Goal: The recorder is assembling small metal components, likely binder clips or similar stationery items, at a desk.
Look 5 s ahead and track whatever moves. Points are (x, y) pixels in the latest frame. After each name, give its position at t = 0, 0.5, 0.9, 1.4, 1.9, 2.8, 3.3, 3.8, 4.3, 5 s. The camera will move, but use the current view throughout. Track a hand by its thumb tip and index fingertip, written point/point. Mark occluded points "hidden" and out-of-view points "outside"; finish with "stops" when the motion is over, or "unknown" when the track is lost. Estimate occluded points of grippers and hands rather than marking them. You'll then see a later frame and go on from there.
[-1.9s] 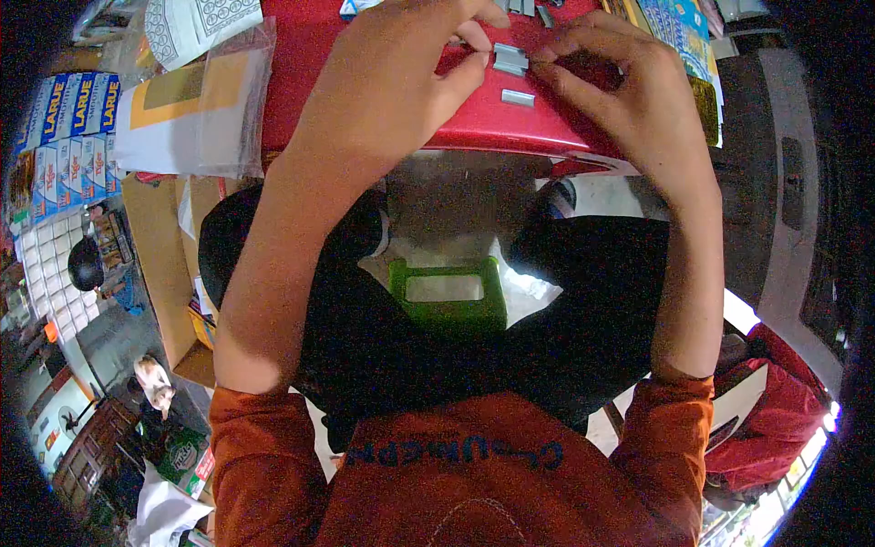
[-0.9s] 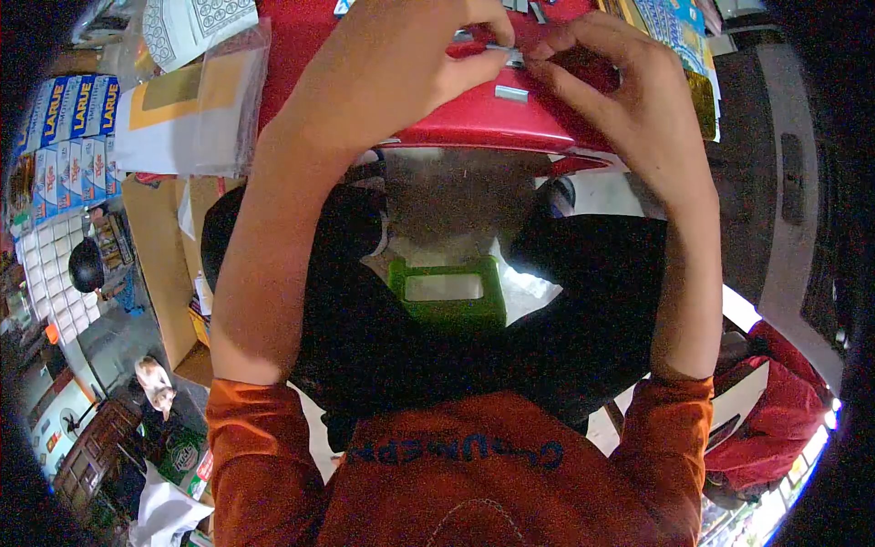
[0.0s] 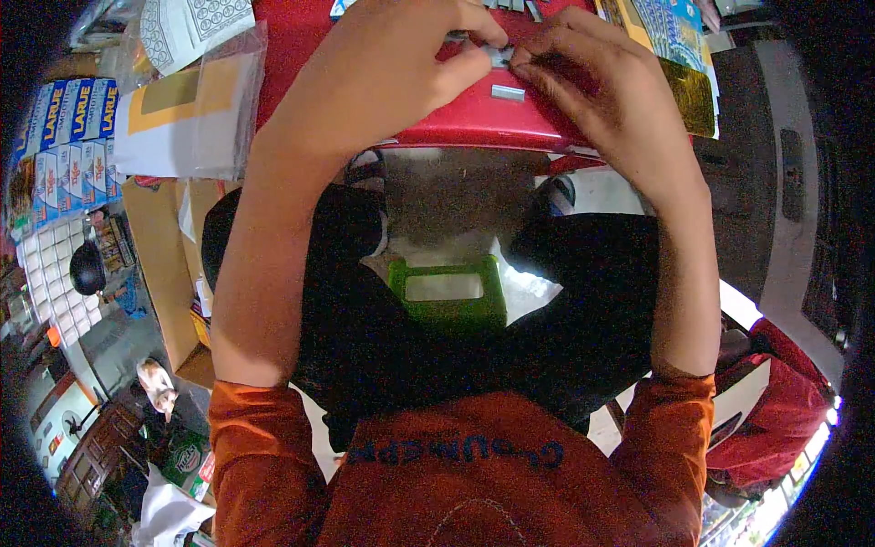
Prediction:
silver staple strip: (507, 93) (507, 93) (507, 93) (507, 93) (507, 93) (504, 92) (546, 61) hidden hidden hidden
left hand: (481, 61)/(482, 39) (476, 56)/(482, 37) (474, 55)/(484, 38) (478, 54)/(483, 39) (494, 59)/(485, 39) (497, 55)/(492, 43) stops
right hand: (536, 74)/(550, 65) (534, 77)/(544, 66) (531, 74)/(541, 63) (531, 72)/(543, 63) (535, 76)/(547, 67) (535, 95)/(535, 75) (573, 75)/(582, 56) (553, 77)/(560, 55) (553, 76)/(554, 52) (550, 71)/(548, 53)

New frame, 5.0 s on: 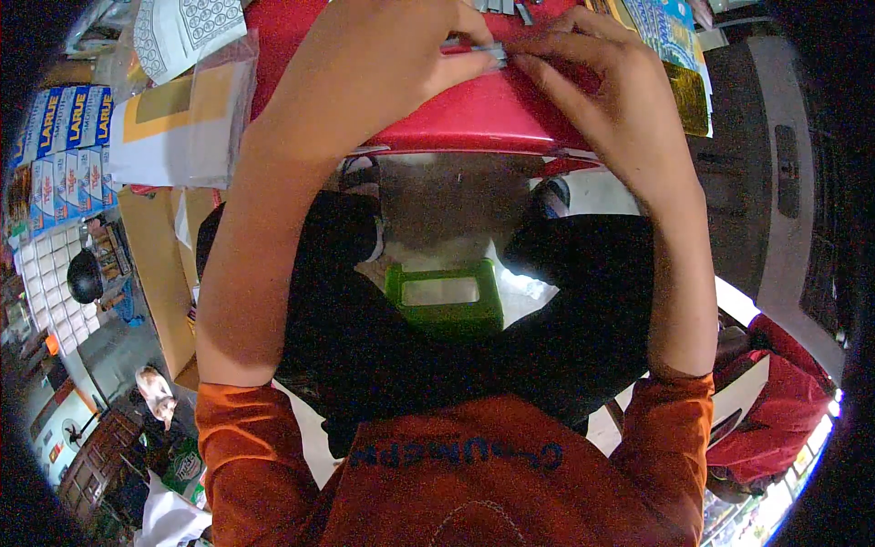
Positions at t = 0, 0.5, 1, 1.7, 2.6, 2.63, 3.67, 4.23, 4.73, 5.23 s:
left hand: (491, 62)/(477, 44) (488, 64)/(475, 41) (484, 64)/(468, 39) (485, 64)/(466, 43) (484, 66)/(474, 45) (482, 66)/(472, 45) (460, 57)/(454, 25) (472, 61)/(458, 31) (475, 67)/(465, 44) (475, 66)/(466, 47)
right hand: (540, 74)/(537, 55) (538, 72)/(543, 57) (537, 77)/(538, 55) (537, 72)/(525, 48) (533, 89)/(519, 70) (532, 90)/(518, 71) (551, 101)/(517, 50) (556, 84)/(528, 41) (556, 78)/(538, 37) (559, 76)/(550, 38)

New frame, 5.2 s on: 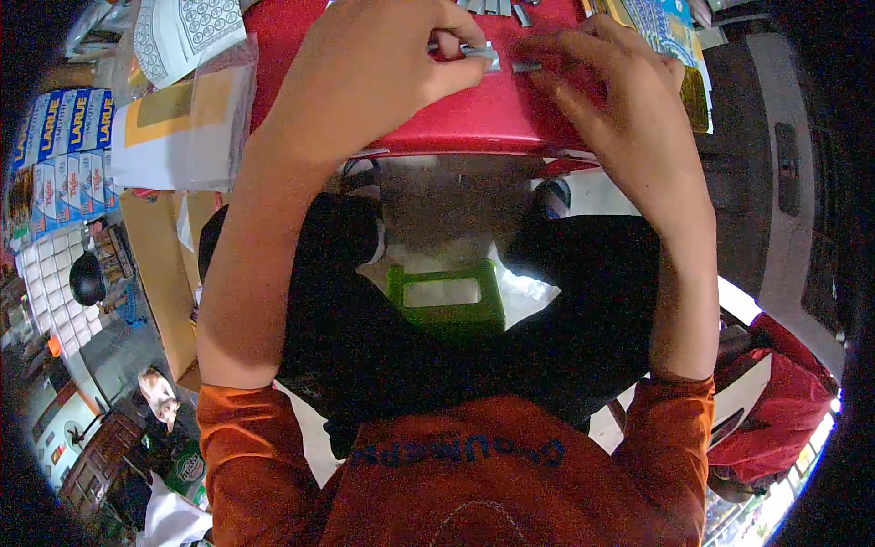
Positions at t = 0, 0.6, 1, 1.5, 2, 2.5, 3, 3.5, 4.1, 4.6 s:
silver staple strip: (526, 67) (522, 69) (525, 65) (527, 55) (529, 63) (524, 64) (504, 59) stops
left hand: (474, 68)/(465, 49) (463, 55)/(459, 20) (495, 102)/(466, 37) (505, 106)/(462, 40) (512, 113)/(462, 42) stops
right hand: (558, 77)/(548, 39) (555, 71)/(543, 41) (541, 72)/(536, 49) (533, 68)/(534, 34) (550, 76)/(539, 41) (543, 71)/(534, 43) (529, 70)/(529, 44) (526, 69)/(521, 45) (521, 71)/(511, 40) (524, 74)/(513, 40)

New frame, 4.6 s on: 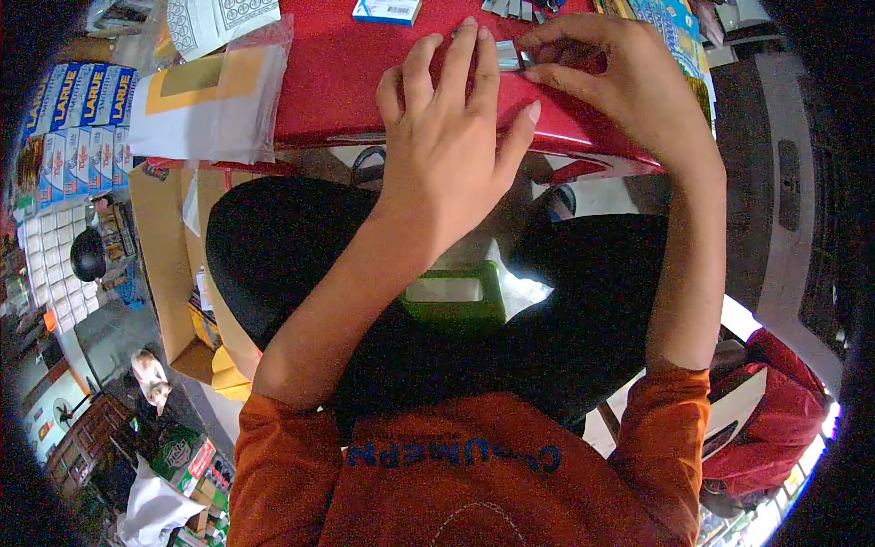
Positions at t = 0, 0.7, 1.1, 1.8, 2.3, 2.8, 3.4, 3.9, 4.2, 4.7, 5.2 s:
silver staple strip: (526, 59) (526, 63) (537, 59) (543, 54) (548, 60) (534, 52) (523, 56) stops
right hand: (542, 74)/(533, 42) (547, 78)/(551, 57) (553, 80)/(567, 57) (563, 67)/(547, 35) (569, 71)/(557, 45) (557, 71)/(555, 45) (543, 75)/(541, 54) (539, 72)/(533, 45) stops

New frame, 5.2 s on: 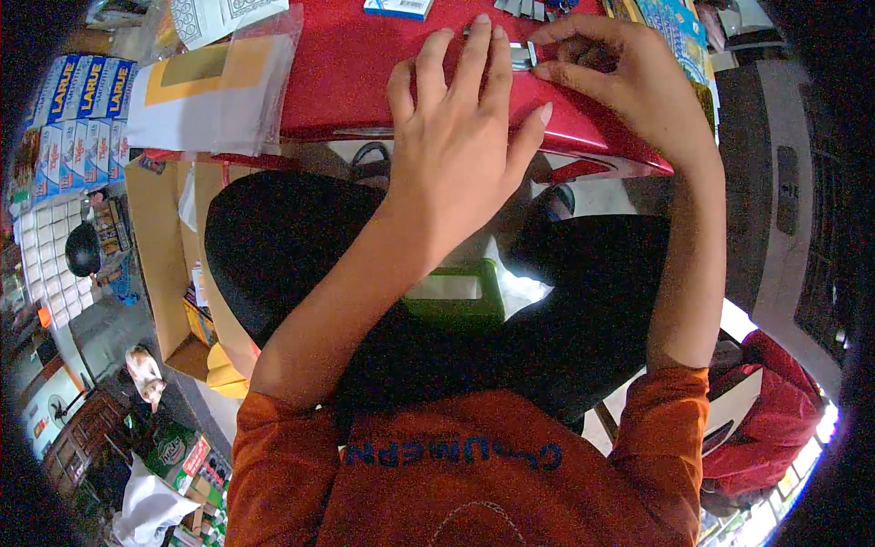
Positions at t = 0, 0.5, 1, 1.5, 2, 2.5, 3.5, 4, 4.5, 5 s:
silver staple strip: hidden hidden hidden hidden hidden hidden hidden (482, 38) (463, 41) (452, 31)
left hand: (541, 116)/(495, 41) (542, 116)/(494, 43) (541, 115)/(495, 42) (542, 116)/(498, 43) (543, 115)/(500, 42) (542, 116)/(497, 44) (545, 115)/(503, 39) (470, 43)/(472, 6) (450, 52)/(429, 32) (453, 35)/(428, 21)
right hand: (551, 72)/(544, 44) (550, 71)/(543, 44) (549, 74)/(539, 46) (550, 72)/(542, 47) (550, 73)/(540, 48) (549, 73)/(537, 47) (550, 76)/(541, 39) (565, 51)/(555, 32) (560, 51)/(556, 28) (558, 48)/(559, 29)

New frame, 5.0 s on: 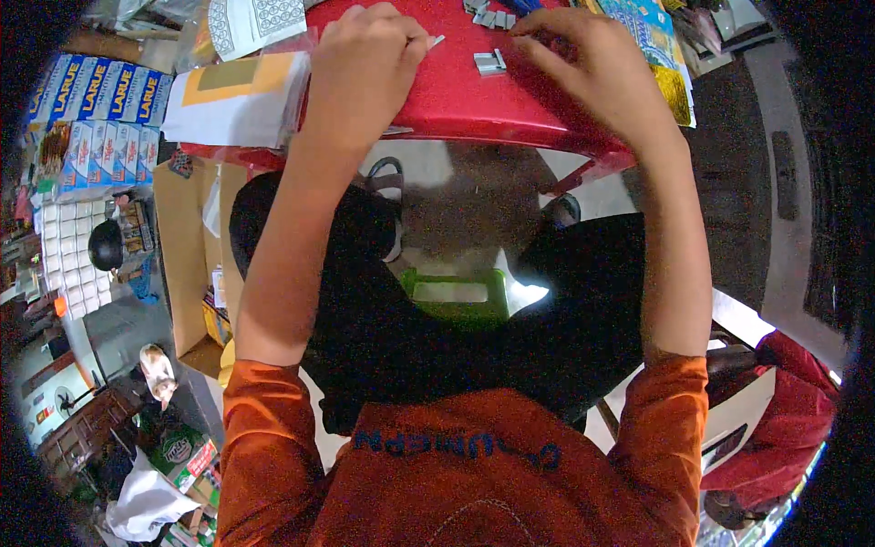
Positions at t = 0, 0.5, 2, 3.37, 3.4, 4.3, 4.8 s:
silver staple strip: (436, 41) (444, 38) (475, 67) stops
left hand: (436, 44)/(415, 34) (436, 41)/(421, 42) (470, 78)/(463, 56) (463, 83)/(461, 32) (464, 82)/(461, 32) (470, 75)/(455, 36) (464, 77)/(452, 34)
right hand: (526, 45)/(528, 30) (525, 17)/(529, 15) (503, 88)/(505, 65) (509, 75)/(501, 39) (510, 75)/(503, 40) (514, 78)/(503, 47) (503, 74)/(504, 55)

